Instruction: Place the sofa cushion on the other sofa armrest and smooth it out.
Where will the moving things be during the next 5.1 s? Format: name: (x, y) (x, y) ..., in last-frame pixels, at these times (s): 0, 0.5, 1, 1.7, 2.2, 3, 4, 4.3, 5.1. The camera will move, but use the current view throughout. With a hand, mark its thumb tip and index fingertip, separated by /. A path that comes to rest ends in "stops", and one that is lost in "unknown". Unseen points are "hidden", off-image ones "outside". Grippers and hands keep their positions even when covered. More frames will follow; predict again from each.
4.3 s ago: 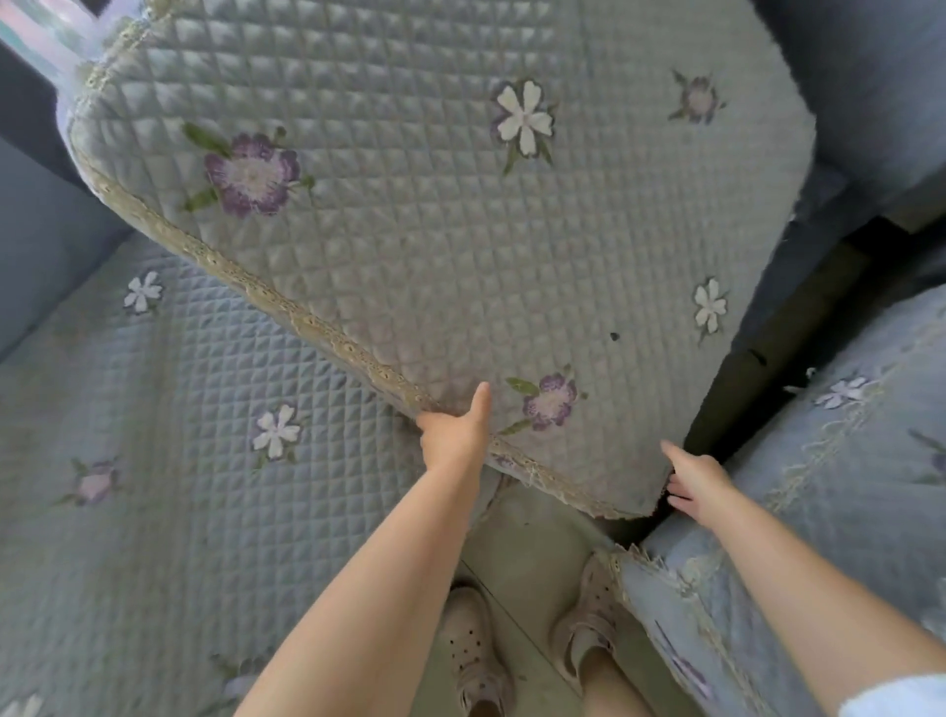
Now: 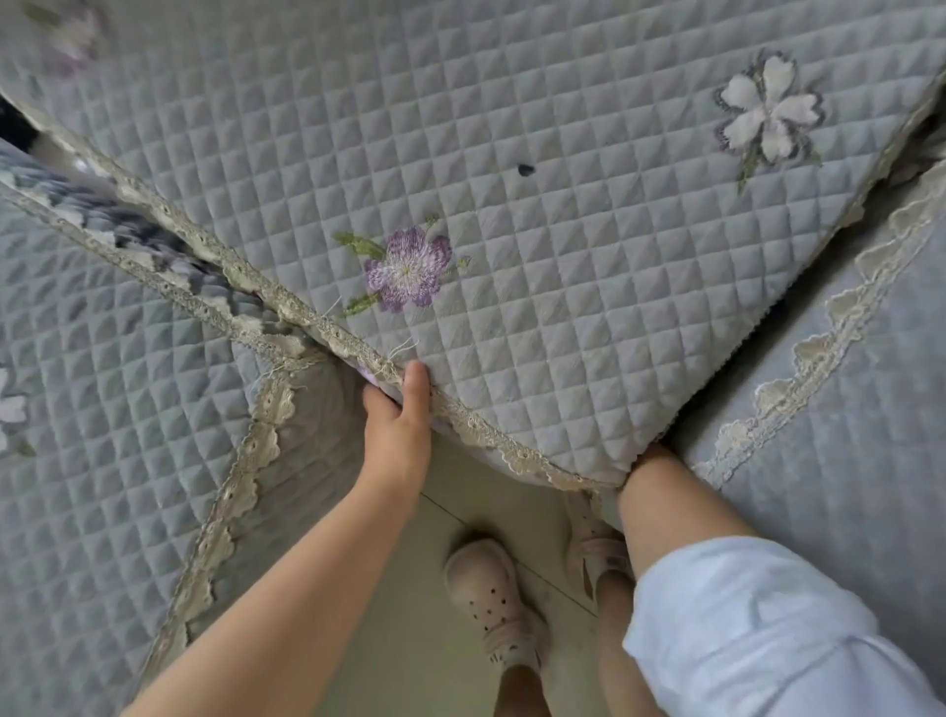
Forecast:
square gray quilted seat cushion: (517, 89) (517, 27) (526, 11) (513, 65) (498, 52) outside outside outside outside
left hand: (412, 353)/(391, 363) (393, 355)/(355, 368) (322, 228)/(277, 237) (273, 171)/(236, 279) (258, 152)/(242, 259) outside/(17, 39) outside/(27, 41) outside outside

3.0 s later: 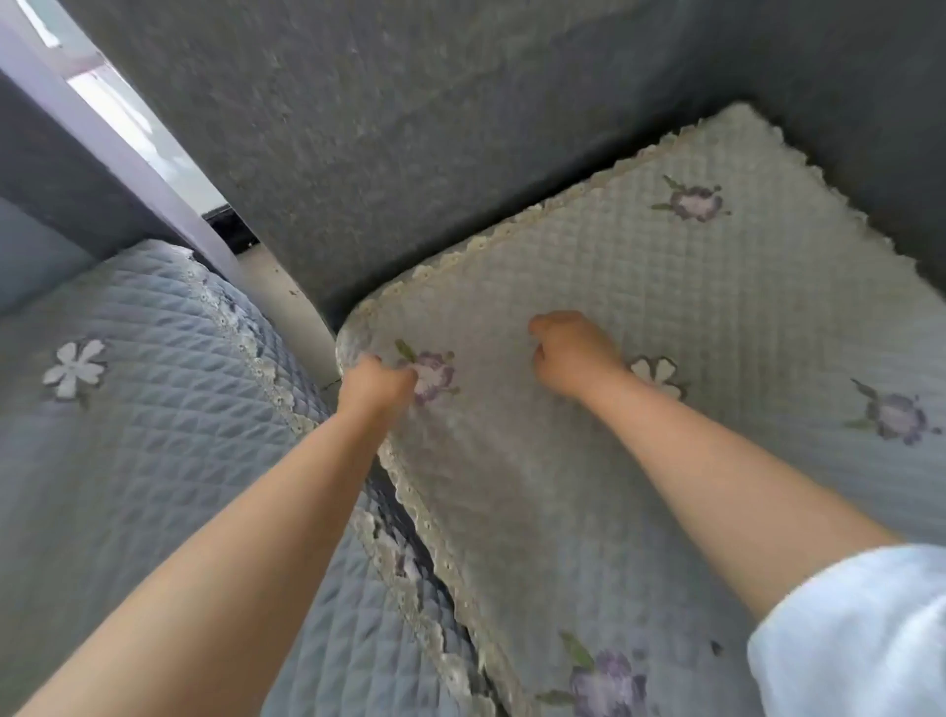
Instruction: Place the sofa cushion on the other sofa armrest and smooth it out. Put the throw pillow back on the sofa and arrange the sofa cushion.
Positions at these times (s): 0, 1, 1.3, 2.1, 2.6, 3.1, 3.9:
square gray quilted seat cushion: (709, 429) (655, 376) (664, 365) (682, 379) (774, 439) stops
left hand: (409, 368)/(380, 361) (366, 295)/(363, 325) (357, 286)/(347, 319) (366, 316)/(356, 295) (904, 391)/(852, 356) unknown
right hand: (544, 346)/(535, 327) (507, 196)/(497, 192) (501, 170)/(489, 165) (491, 274)/(498, 240) outside unknown

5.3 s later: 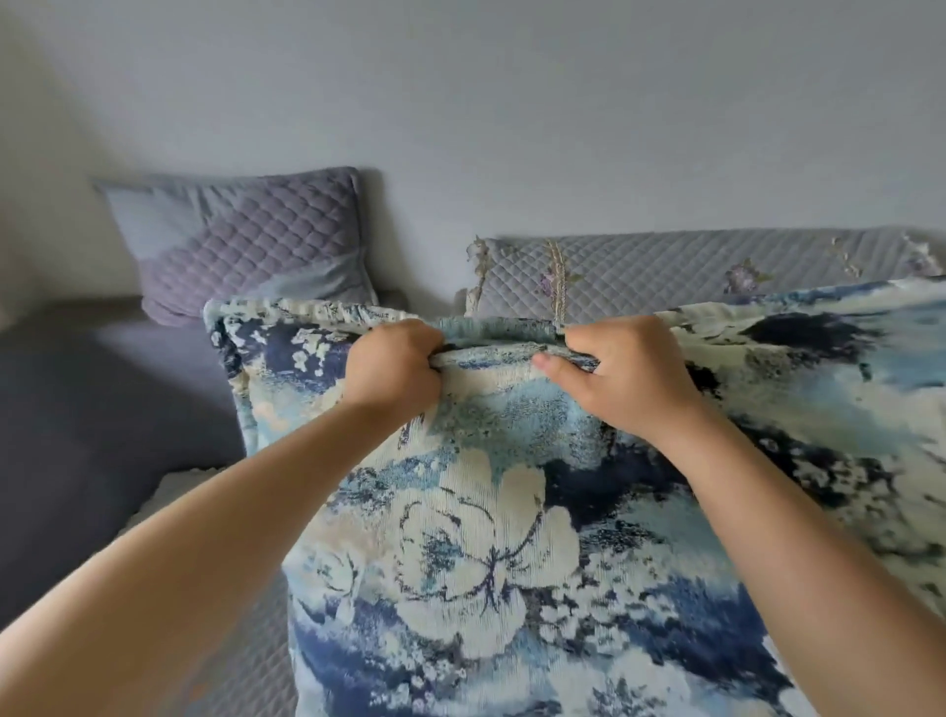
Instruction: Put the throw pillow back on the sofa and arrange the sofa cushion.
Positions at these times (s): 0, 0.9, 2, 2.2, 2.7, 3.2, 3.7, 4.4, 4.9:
blue floral throw pillow: (636, 569) (210, 448) (273, 475) (235, 459) (235, 459) (235, 459) (235, 459) (235, 459) hidden
gray quilted back cushion with V-shaped lace: hidden hidden hidden (475, 546) (475, 546) (662, 642) outside hidden hidden
left hand: (413, 357)/(426, 368) outside (213, 472)/(224, 441) (260, 496)/(270, 475) (514, 581)/(492, 570) (536, 604)/(510, 616) outside/(318, 706) unknown
right hand: (535, 349)/(598, 371) outside (280, 446)/(266, 428) (328, 482)/(326, 469) (625, 585)/(611, 567) (634, 595)/(636, 597) (494, 667)/(496, 680) unknown

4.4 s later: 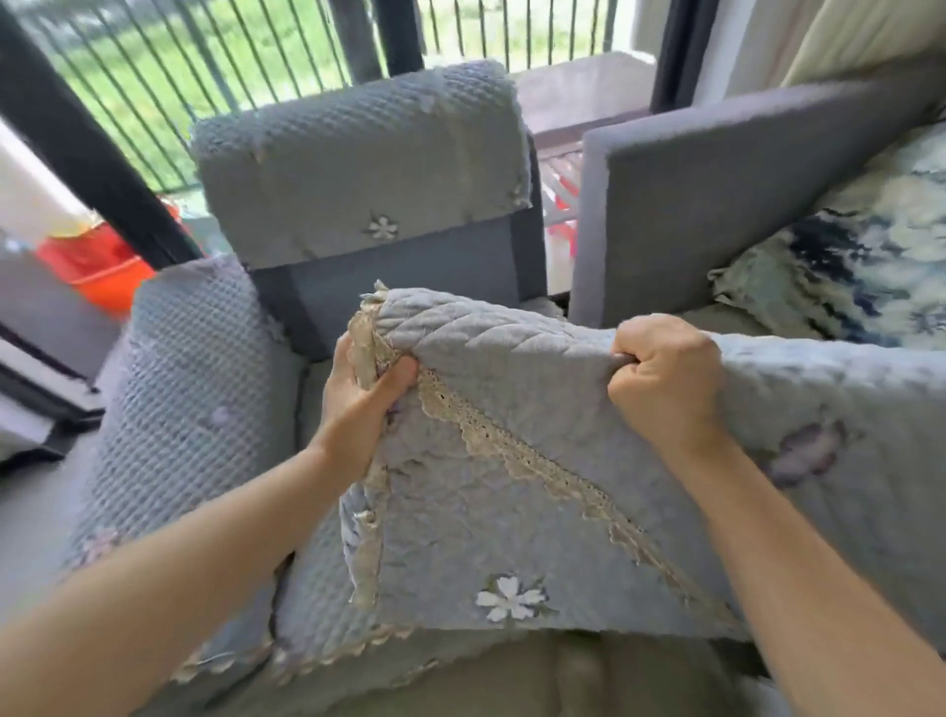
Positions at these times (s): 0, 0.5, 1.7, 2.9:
gray quilted back cushion with V-shaped lace: (709, 495) (446, 291) (395, 294) (399, 285)
left hand: (431, 362)/(394, 312) (223, 263)/(201, 274) (309, 280)/(303, 271) (302, 273)/(296, 257)
right hand: (634, 369)/(630, 377) (368, 236)/(362, 232) (422, 252)/(424, 247) (422, 241)/(419, 225)

